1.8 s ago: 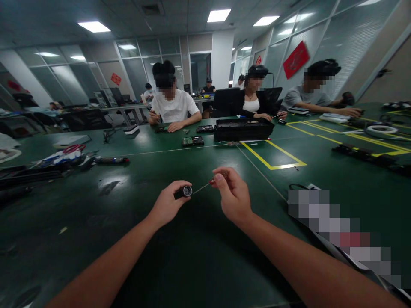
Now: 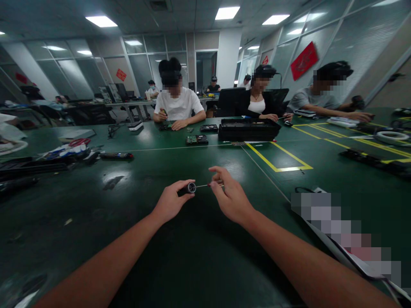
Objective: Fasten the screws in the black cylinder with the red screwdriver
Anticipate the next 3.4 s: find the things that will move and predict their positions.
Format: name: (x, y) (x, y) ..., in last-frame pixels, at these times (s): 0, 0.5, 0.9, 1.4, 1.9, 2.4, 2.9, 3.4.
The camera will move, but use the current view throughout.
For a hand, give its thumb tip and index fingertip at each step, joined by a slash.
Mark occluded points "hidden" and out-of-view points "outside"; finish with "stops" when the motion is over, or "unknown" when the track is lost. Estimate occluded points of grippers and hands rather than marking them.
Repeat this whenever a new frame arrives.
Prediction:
red screwdriver: (211, 184) (212, 180) (217, 177) (212, 182) (214, 182) (214, 180) (219, 177) (218, 178)
black cylinder: (189, 188) (189, 191) (191, 189) (191, 191) (191, 190) (190, 190) (177, 179) (188, 184)
small round metal cap: (191, 187) (193, 190) (194, 188) (196, 190) (197, 190) (201, 190) stops
left hand: (193, 194)/(196, 181) (193, 195)/(197, 182) (194, 194)/(198, 182) (195, 196)/(199, 183) (195, 196)/(199, 183) (194, 196)/(198, 183) (185, 179)/(183, 174) (195, 185)/(195, 185)
right hand: (212, 181)/(208, 171) (216, 174)/(214, 176) (222, 169)/(219, 173) (214, 178)/(212, 179) (217, 178)/(215, 180) (216, 176)/(214, 178) (213, 176)/(211, 172) (209, 179)/(211, 179)

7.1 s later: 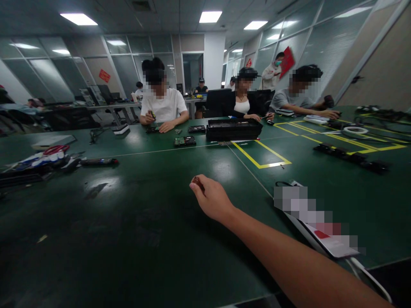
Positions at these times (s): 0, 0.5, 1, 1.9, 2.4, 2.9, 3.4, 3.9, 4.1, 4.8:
red screwdriver: (195, 181) (195, 181) (196, 184) (195, 186) (199, 189) (191, 190) (193, 188) (195, 188) (195, 188) (201, 180)
right hand: (192, 184)/(191, 187) (191, 185)/(191, 187) (189, 186)/(190, 189) (196, 184)/(193, 181) (189, 187)/(201, 195) (189, 194)/(187, 192) (195, 188)/(189, 181) (195, 187)/(189, 174) (195, 183)/(190, 177) (205, 171)/(203, 175)

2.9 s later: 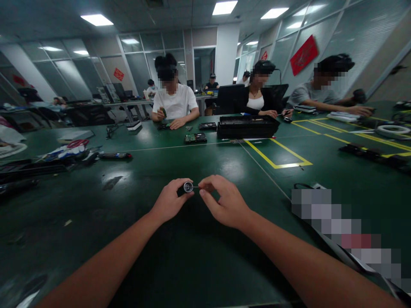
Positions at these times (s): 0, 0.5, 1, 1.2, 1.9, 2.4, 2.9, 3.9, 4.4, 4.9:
red screwdriver: (204, 187) (205, 184) (207, 185) (207, 185) (214, 177) (209, 181) (208, 184) (210, 184) (220, 176) (218, 168)
small round metal cap: (188, 187) (189, 189) (189, 189) (189, 189) (192, 190) (192, 190) (190, 191) (186, 190) (198, 193) (198, 193)
right hand: (202, 191)/(199, 189) (208, 185)/(201, 177) (208, 184)/(201, 171) (208, 180)/(203, 173) (219, 168)/(216, 172) (208, 175)/(210, 181) (210, 177)/(204, 176) (210, 175)/(209, 179) (223, 165)/(221, 172) (219, 167)/(218, 164)

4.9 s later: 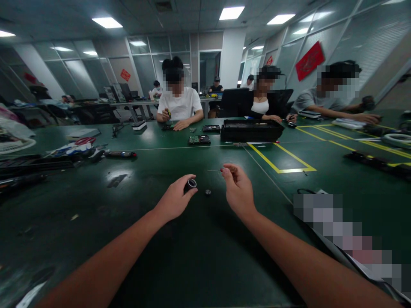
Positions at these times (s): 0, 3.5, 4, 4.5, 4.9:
red screwdriver: (223, 170) (217, 176) (216, 176) (215, 182) (215, 184)
right hand: (224, 169)/(222, 166) (219, 173)/(216, 173) (218, 173)/(215, 173) (214, 174)/(213, 176) (213, 173)/(214, 179)

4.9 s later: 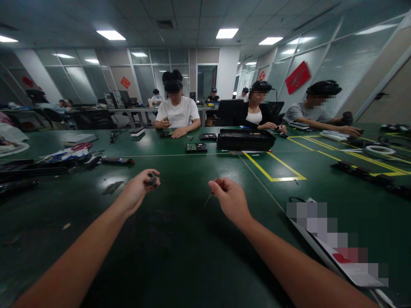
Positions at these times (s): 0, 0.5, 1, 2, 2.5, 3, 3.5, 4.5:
black cylinder: (152, 180) (189, 195) (189, 195) (189, 197) (190, 198) (190, 198) (190, 198) (193, 199)
left hand: (152, 178)/(157, 174) (192, 199)/(191, 194) (193, 201)/(194, 194) (195, 202)/(197, 192) (195, 203)/(197, 192) (195, 204)/(197, 193) (195, 203)/(197, 193) (198, 205)/(200, 194)
right hand: (210, 182)/(211, 187) (216, 176)/(214, 180) (215, 181)/(213, 182) (215, 183)/(213, 184) (214, 184)/(210, 180) (214, 184)/(210, 182) (214, 184)/(211, 188) (219, 178)/(217, 183)

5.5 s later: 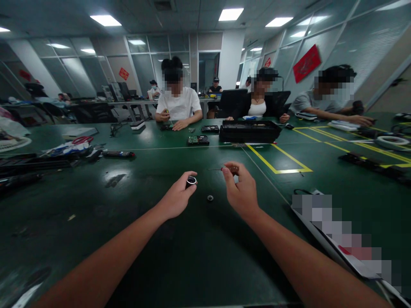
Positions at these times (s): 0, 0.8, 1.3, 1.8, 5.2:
red screwdriver: (223, 169) (229, 169) (228, 170) (225, 171) (218, 178)
black cylinder: (191, 181) (207, 197) (199, 195) (155, 174) hidden
left hand: (196, 185)/(197, 175) (212, 204)/(210, 199) (206, 198)/(207, 194) (158, 166)/(161, 168) (44, 168)/(52, 169)
right hand: (225, 169)/(223, 166) (226, 168)/(223, 167) (225, 169)/(222, 168) (224, 169)/(221, 169) (217, 171)/(218, 177)

